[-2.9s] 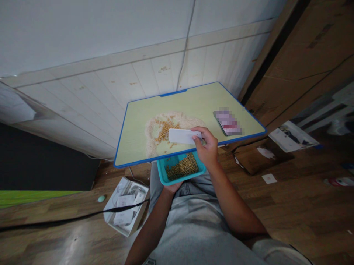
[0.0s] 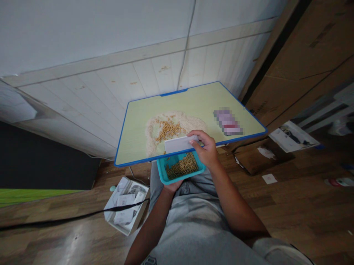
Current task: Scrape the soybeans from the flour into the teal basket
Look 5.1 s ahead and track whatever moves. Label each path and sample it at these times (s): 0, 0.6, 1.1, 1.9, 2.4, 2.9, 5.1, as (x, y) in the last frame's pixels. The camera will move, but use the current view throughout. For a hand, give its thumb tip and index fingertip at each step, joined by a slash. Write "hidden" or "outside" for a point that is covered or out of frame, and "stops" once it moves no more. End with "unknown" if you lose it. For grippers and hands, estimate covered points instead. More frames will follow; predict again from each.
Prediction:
white plastic scraper card: (180, 144) (180, 144) (179, 146) (181, 140) (181, 132) (185, 130) (174, 146)
right hand: (189, 141)/(186, 137) (189, 141)/(186, 138) (186, 142)/(187, 138) (190, 138)/(190, 135) (190, 130)/(191, 127) (192, 130)/(196, 127) (184, 143)/(180, 141)

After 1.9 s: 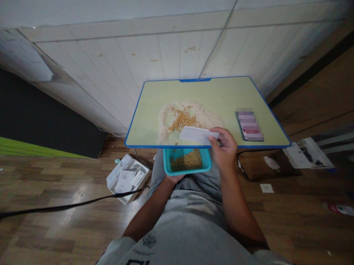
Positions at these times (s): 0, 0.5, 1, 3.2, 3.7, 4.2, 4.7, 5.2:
white plastic scraper card: (198, 135) (200, 126) (205, 125) (190, 140) (204, 133) (219, 125) (222, 109) (221, 117)
right hand: (208, 135)/(209, 132) (210, 127)/(212, 124) (214, 127)/(218, 124) (201, 139)/(198, 136) (215, 135)/(215, 130) (226, 132)/(236, 124) (230, 115)/(242, 105) (229, 122)/(238, 111)

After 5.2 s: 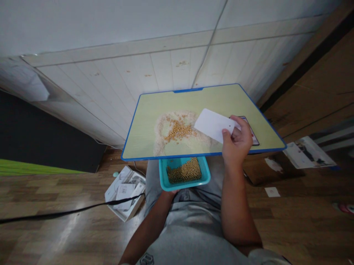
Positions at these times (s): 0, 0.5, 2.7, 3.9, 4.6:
white plastic scraper card: (213, 126) (213, 127) (212, 130) (209, 134) (209, 136)
right hand: (222, 131)/(229, 119) (221, 132)/(224, 121) (221, 134)/(223, 122) (219, 135)/(220, 125) (219, 136)/(221, 125)

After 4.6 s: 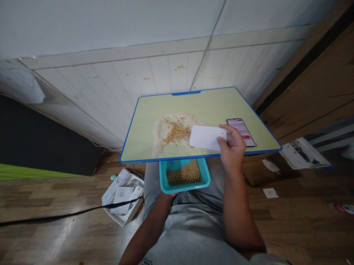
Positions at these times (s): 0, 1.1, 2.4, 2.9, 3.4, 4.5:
white plastic scraper card: (207, 138) (203, 141) (196, 143) (194, 144) (206, 136) (206, 140)
right hand: (217, 138)/(218, 128) (212, 140)/(214, 130) (205, 142)/(205, 133) (204, 142)/(203, 133) (216, 138)/(219, 128) (215, 140)/(217, 130)

